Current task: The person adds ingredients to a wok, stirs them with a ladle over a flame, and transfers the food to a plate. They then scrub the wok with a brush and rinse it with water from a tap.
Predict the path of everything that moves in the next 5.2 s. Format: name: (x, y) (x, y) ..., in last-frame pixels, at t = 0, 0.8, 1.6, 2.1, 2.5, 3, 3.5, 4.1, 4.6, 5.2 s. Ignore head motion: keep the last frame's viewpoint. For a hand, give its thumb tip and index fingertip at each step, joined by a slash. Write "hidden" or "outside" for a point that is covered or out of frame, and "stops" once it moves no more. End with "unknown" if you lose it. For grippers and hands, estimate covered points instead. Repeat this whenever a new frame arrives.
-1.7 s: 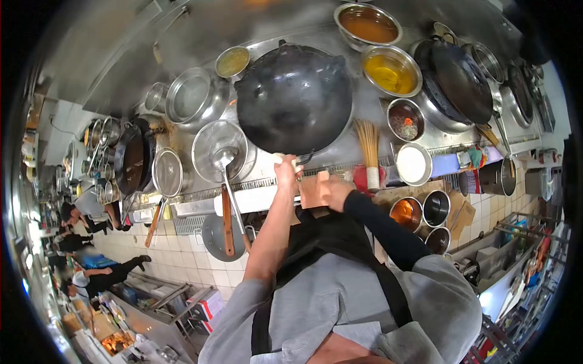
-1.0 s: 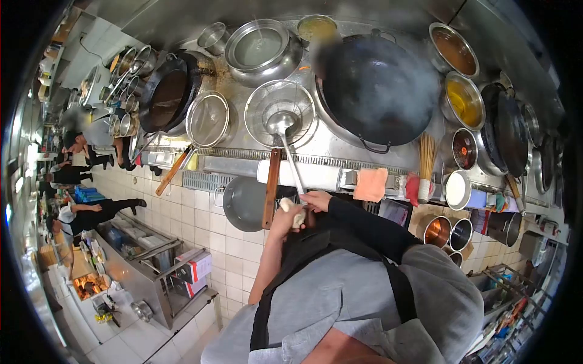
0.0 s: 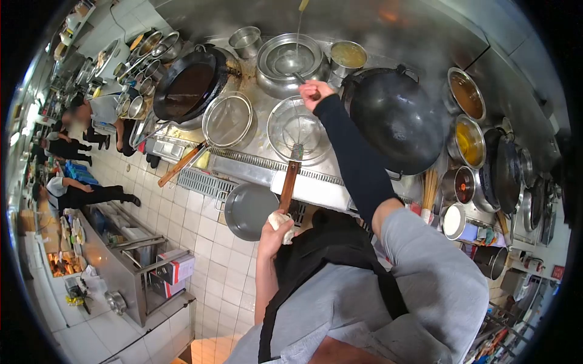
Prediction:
large black wok: (397, 121) (397, 121) (397, 121) (397, 121) (397, 121) (397, 121) (397, 121) (397, 121) (399, 124) (399, 152)
long steel ladle: (299, 76) (419, 144) (368, 153) (317, 175) (322, 179) (321, 177) (331, 176) (339, 180) stops
bamboo wok brush: (429, 194) (429, 194) (429, 194) (428, 162) (382, 118) (388, 119) (395, 110) (380, 127) (459, 187) (435, 209)
small white cloth: (281, 227) (347, 188) (360, 208) (329, 217) (331, 229) (336, 218) (348, 219) (371, 203) (394, 178) (383, 190)
left hand: (291, 220)/(284, 212) (349, 182)/(351, 182) (361, 209)/(354, 205) (335, 219)/(320, 213) (337, 233)/(322, 224) (341, 224)/(331, 215) (351, 229)/(342, 214) (360, 189)/(366, 189) (390, 167)/(388, 173) (378, 188)/(374, 183)
right hand: (305, 79)/(305, 83) (409, 175)/(407, 181) (420, 214)/(431, 206) (438, 189)/(440, 173) (389, 135)/(392, 132) (396, 135)/(397, 133) (400, 133)/(400, 126) (390, 145)/(389, 141) (465, 205)/(465, 197) (439, 223)/(438, 217)

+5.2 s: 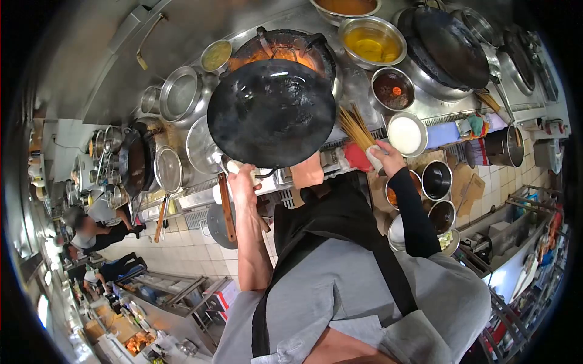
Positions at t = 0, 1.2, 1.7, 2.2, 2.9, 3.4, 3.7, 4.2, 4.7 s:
large black wok: (271, 114) (267, 113) (272, 82) stops
bamboo wok brush: (363, 137) (363, 131) (304, 85) (298, 82) (251, 101) (252, 95) (285, 28) (288, 34) (286, 39)
small white cloth: (241, 170) (233, 169) (283, 139) (308, 169) (309, 174) stops
left hand: (251, 165)/(249, 163) (242, 164)/(240, 161) (287, 130)/(287, 132) (316, 176)/(297, 166) (295, 138)/(292, 138) (294, 140)/(292, 138) (297, 152)/(291, 134) (299, 156)/(291, 135) (301, 156)/(293, 134)
right hand: (372, 151)/(375, 143) (375, 139)/(368, 140) (312, 118)/(314, 102) (314, 86)/(317, 80) (270, 114)/(272, 106) (273, 105)/(272, 96) (302, 51)/(308, 44) (300, 61)/(308, 55) (306, 57)/(306, 41)

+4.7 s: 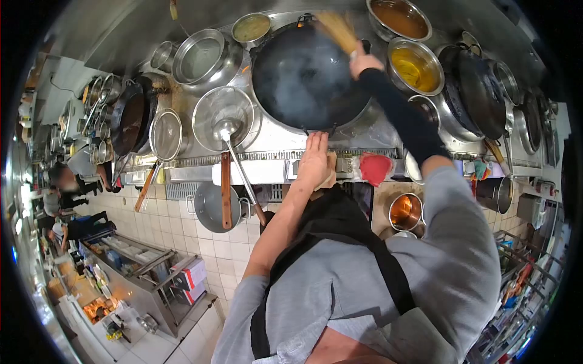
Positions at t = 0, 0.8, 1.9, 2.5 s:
bamboo wok brush: (341, 36) (387, 132) (256, 12) (378, 156)
left hand: (327, 159)/(324, 135) (329, 158)/(325, 133) (334, 174)/(335, 157) (324, 146)/(324, 141)
right hand: (354, 61)/(359, 46) (386, 160)/(389, 146) (258, 31)/(254, 31) (376, 182)/(385, 167)

